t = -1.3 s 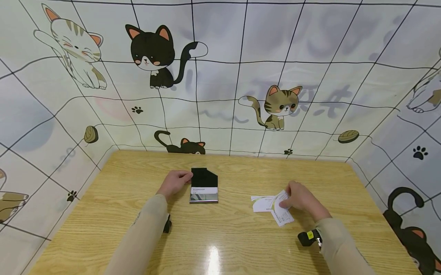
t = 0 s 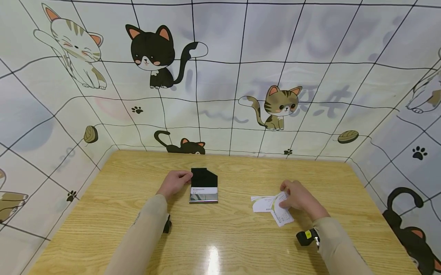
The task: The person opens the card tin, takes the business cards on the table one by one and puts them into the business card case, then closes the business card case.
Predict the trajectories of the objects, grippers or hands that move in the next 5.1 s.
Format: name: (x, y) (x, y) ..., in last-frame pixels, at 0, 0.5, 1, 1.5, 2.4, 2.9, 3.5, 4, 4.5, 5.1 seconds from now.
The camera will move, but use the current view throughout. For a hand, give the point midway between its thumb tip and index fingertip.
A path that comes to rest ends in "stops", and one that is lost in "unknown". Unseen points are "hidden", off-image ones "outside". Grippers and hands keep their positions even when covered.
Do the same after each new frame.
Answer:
white business card with yellow arc: (280, 203) (279, 204) (280, 201) (267, 194) (245, 187) (232, 185) (219, 184) (209, 186) (205, 186) (204, 187)
right hand: (284, 199) (285, 199) (287, 193) (278, 186) (256, 180) (242, 178) (228, 178) (219, 179) (216, 180) (214, 181)

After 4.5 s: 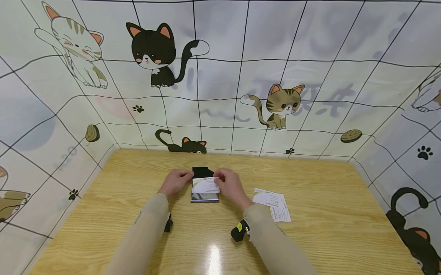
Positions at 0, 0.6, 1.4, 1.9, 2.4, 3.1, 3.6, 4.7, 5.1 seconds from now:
right hand: (217, 179) (215, 180) (217, 183) (217, 186) (217, 189) (229, 184) (253, 180) (278, 197) (279, 201)

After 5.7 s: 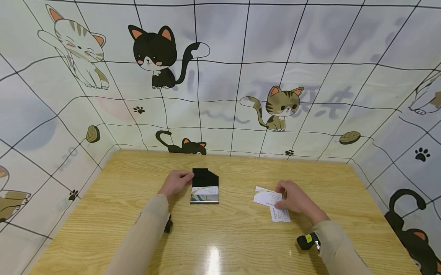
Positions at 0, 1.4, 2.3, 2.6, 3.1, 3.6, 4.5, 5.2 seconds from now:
white business card with yellow arc: (267, 197) (257, 189) (232, 186) (224, 186) (214, 186) (207, 185) (204, 188) (205, 191)
right hand: (278, 201) (269, 186) (243, 181) (235, 182) (225, 181) (219, 180) (216, 184) (216, 189)

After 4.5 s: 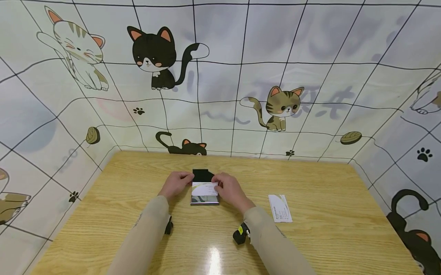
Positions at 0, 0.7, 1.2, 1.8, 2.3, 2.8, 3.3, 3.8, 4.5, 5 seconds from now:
right hand: (216, 185) (216, 190) (217, 191) (219, 190) (233, 187) (253, 187) (267, 191) (278, 202) (281, 199) (282, 192)

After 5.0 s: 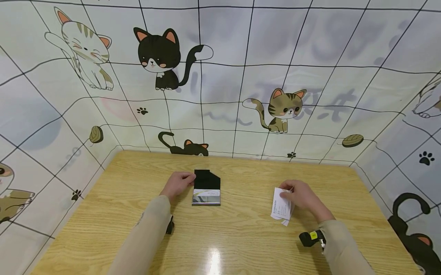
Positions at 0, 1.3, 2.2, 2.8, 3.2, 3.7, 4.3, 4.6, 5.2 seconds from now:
white business card with lines of text: (282, 203) (255, 190) (231, 183) (222, 185) (215, 188) (208, 189) stops
right hand: (283, 193) (262, 179) (241, 175) (232, 179) (226, 182) (221, 184) (220, 182) (218, 181) (218, 188)

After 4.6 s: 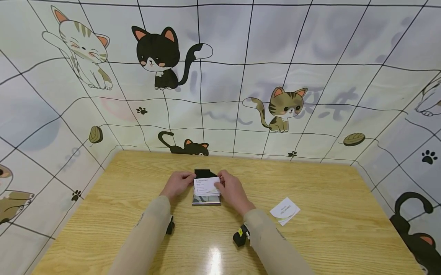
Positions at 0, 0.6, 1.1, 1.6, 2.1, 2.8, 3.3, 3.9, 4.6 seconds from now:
right hand: (219, 181) (218, 187) (218, 189) (218, 191) (219, 190) (238, 187) (264, 190) (287, 203) (289, 200)

